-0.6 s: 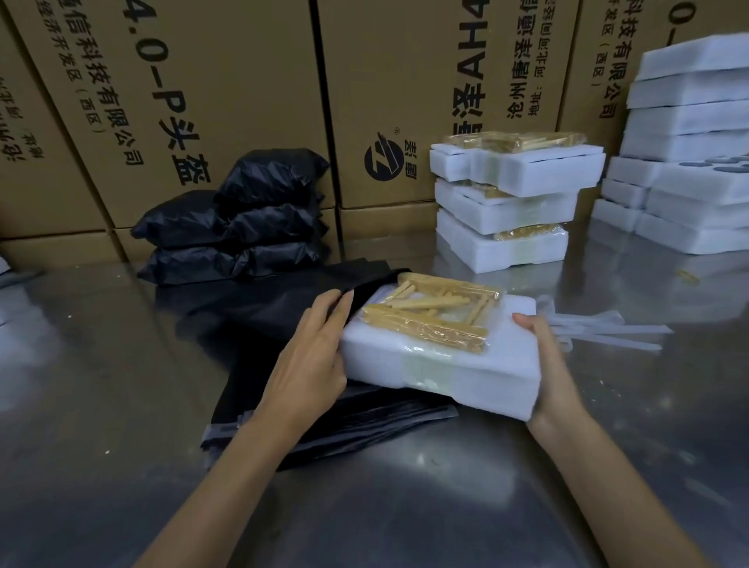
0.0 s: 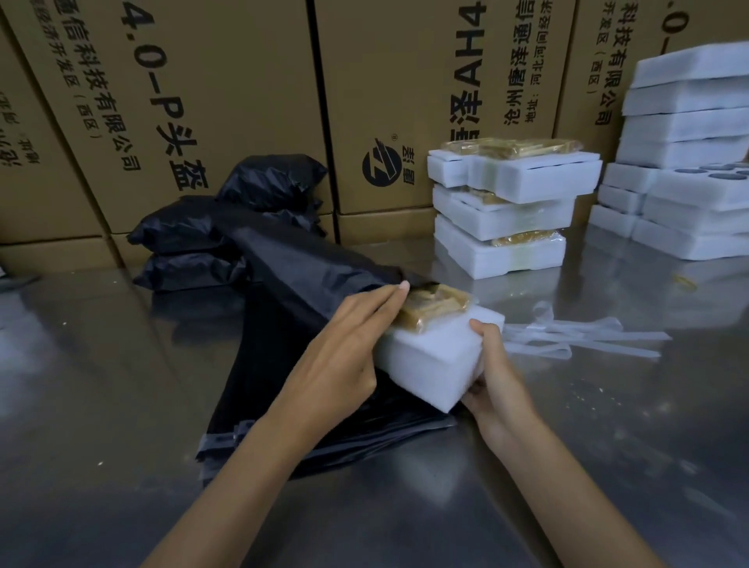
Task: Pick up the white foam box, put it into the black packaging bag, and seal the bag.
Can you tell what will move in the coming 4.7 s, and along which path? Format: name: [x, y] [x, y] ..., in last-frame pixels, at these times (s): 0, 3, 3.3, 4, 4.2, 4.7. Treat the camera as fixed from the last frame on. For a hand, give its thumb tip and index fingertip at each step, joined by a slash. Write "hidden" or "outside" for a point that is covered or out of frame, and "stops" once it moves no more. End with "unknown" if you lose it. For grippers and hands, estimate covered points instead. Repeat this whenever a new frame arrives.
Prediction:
black packaging bag: [307, 267] [393, 355] [364, 358] [365, 380] [360, 373] [375, 360]
left hand: [354, 341]/[399, 278] [295, 284]/[280, 293] [290, 283]/[280, 288] [352, 328]/[304, 298] [350, 376]/[315, 319] [366, 365]/[333, 297]

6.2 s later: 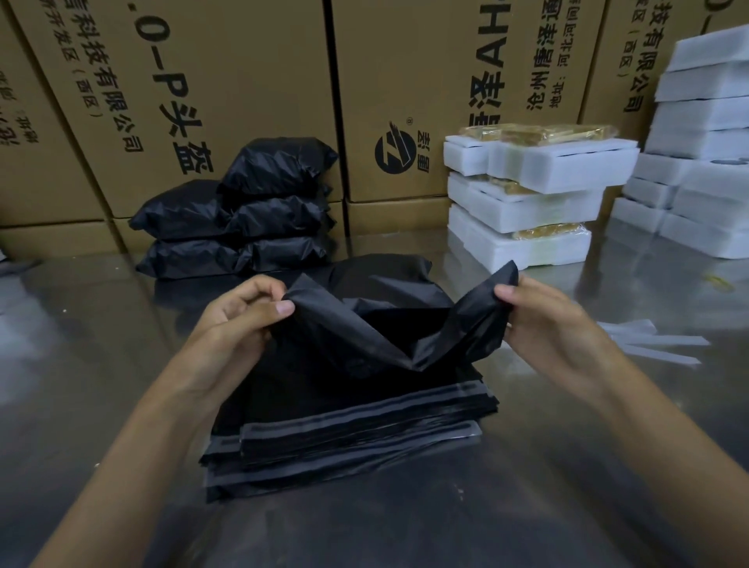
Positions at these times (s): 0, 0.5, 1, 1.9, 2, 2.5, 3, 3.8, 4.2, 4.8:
black packaging bag: [389, 322] [393, 309] [391, 328] [407, 349] [406, 347] [409, 347] [405, 346] [406, 348] [388, 350] [380, 350]
left hand: [292, 307]/[285, 305] [254, 271]/[247, 265] [294, 287]/[290, 287] [318, 330]/[312, 324] [308, 295]/[311, 278] [396, 298]/[378, 264] [392, 302]/[378, 269] [341, 299]/[346, 302] [317, 326]/[317, 317] [309, 312]/[299, 298]
right hand: [493, 293]/[479, 291] [521, 261]/[525, 264] [468, 278]/[470, 283] [468, 305]/[477, 308] [469, 260]/[478, 250] [389, 309]/[402, 261] [402, 298]/[411, 263] [405, 275]/[418, 256] [309, 328]/[314, 316] [332, 293]/[324, 272]

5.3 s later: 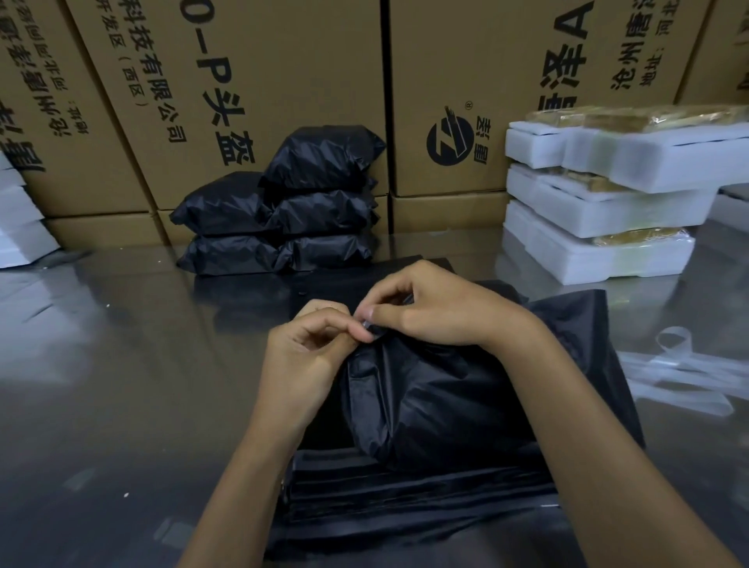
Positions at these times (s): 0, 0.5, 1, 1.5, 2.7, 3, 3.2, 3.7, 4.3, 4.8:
black packaging bag: [462, 384] [462, 386] [462, 384] [459, 385] [461, 385] [452, 382] [464, 378] [480, 378] [499, 378] [487, 372]
translucent adhesive liner strip: hidden hidden hidden hidden [389, 298] [446, 278] [487, 284] [575, 303] [578, 329] [581, 352]
left hand: [369, 330]/[372, 337] [359, 325]/[333, 310] [369, 316]/[347, 314] [354, 326]/[355, 314] [357, 313]/[350, 314] [349, 312]/[340, 326] [363, 341]/[357, 354] [386, 374]/[392, 378] [462, 325]/[477, 320] [545, 337]/[551, 315]
right hand: [365, 310]/[351, 324] [371, 316]/[345, 324] [361, 319]/[358, 316] [365, 330]/[357, 316] [388, 291]/[384, 302] [448, 267]/[441, 276] [493, 251]/[489, 256] [622, 274]/[611, 268] [654, 340]/[648, 314] [550, 348]/[540, 350]

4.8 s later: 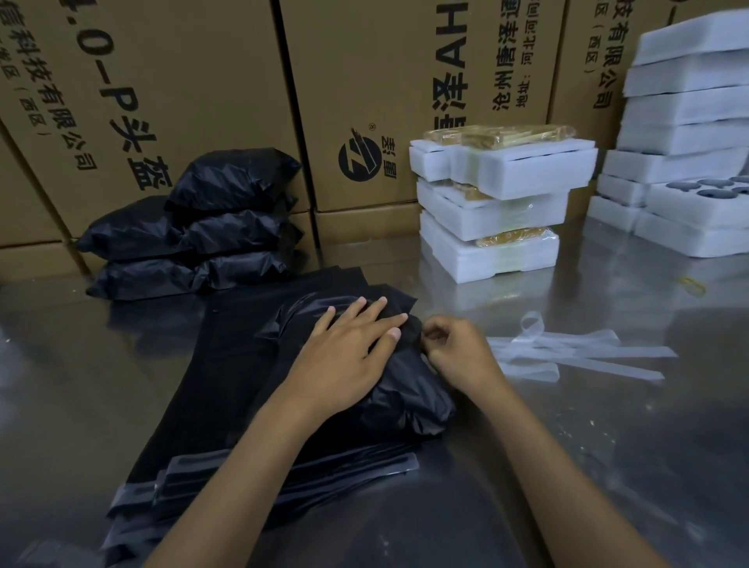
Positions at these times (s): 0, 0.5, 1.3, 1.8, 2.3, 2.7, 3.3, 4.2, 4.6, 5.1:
black packaging bag: [357, 365] [357, 373] [360, 372] [342, 375] [309, 332] [219, 137] [226, 131] [218, 132] stops
translucent adhesive liner strip: [431, 340] [475, 334] [480, 337] [480, 337] hidden hidden hidden hidden hidden hidden
left hand: [395, 329]/[409, 310] [406, 332]/[413, 338] [359, 270]/[345, 239] [310, 321]/[314, 327] [233, 297]/[261, 289] [156, 131]/[169, 143] [211, 141]/[165, 128] [282, 291]/[280, 275] [342, 326]/[338, 313] [338, 328]/[338, 313]
right hand: [423, 339]/[413, 342] [523, 315]/[513, 312] [397, 299]/[399, 282] [369, 326]/[362, 342] [323, 332]/[353, 277] [224, 105]/[260, 120] [265, 143]/[271, 139] [296, 227]/[306, 210] [468, 165]/[501, 124] [523, 139]/[546, 182]

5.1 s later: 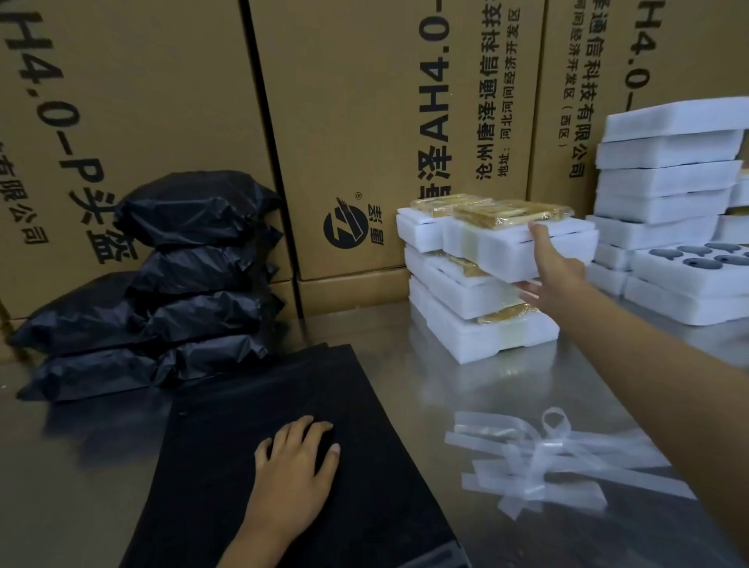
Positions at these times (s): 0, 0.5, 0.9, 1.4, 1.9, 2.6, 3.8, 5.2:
white foam box with yellow parts: [521, 238] [468, 260] [397, 390] [408, 417] [409, 427] [411, 428] [403, 481] [414, 451]
black packaging bag: [287, 463] [287, 463] [287, 463] [287, 463] [279, 471] [273, 476] [268, 428] [282, 431]
left hand: [334, 439]/[332, 415] [335, 440]/[335, 419] [308, 563]/[314, 516] outside outside outside outside/[271, 472] outside
right hand: [526, 223]/[548, 260] [501, 260]/[489, 269] [475, 429]/[443, 408] [494, 464]/[461, 442] [497, 466]/[471, 464] [500, 463]/[480, 482] [481, 480]/[464, 499] [402, 500]/[405, 458]

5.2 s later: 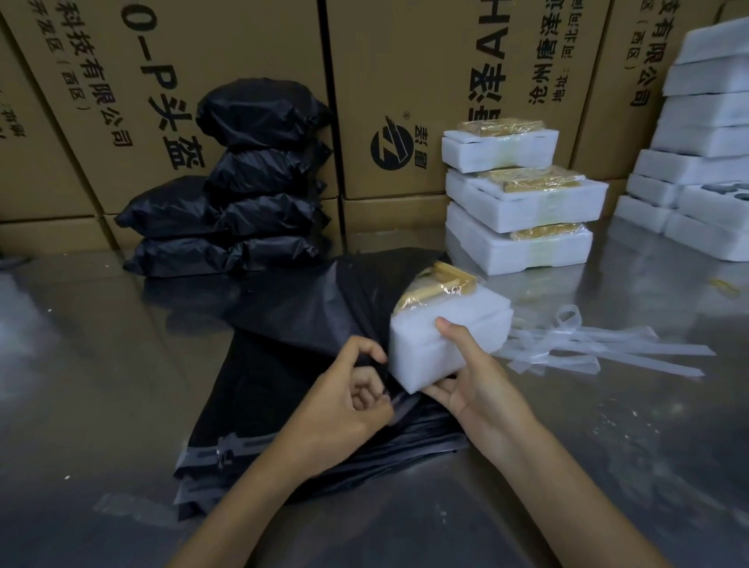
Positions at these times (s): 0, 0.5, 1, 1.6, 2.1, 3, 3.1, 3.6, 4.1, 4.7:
white foam box with yellow parts: [442, 324] [424, 331] [436, 334] [465, 327] [448, 297] hidden hidden hidden hidden hidden
black packaging bag: [334, 305] [330, 306] [357, 294] [418, 290] [414, 275] [432, 291] [417, 294] [376, 353] [375, 396] [392, 364]
left hand: [390, 406]/[388, 368] [416, 253]/[428, 223] [485, 241]/[495, 227] [387, 350]/[396, 331] [362, 326]/[362, 327] [305, 346]/[330, 320] [289, 339]/[312, 317] [247, 412]/[263, 412] [279, 297]/[276, 309] [391, 373]/[337, 305]
right hand: [436, 325]/[437, 314] [408, 346]/[442, 317] [427, 330]/[442, 314] [454, 319]/[450, 321] [428, 291]/[429, 283] [414, 298]/[425, 274] [422, 290]/[409, 276] [407, 369]/[382, 395] [474, 288]/[474, 314] [393, 371]/[435, 308]

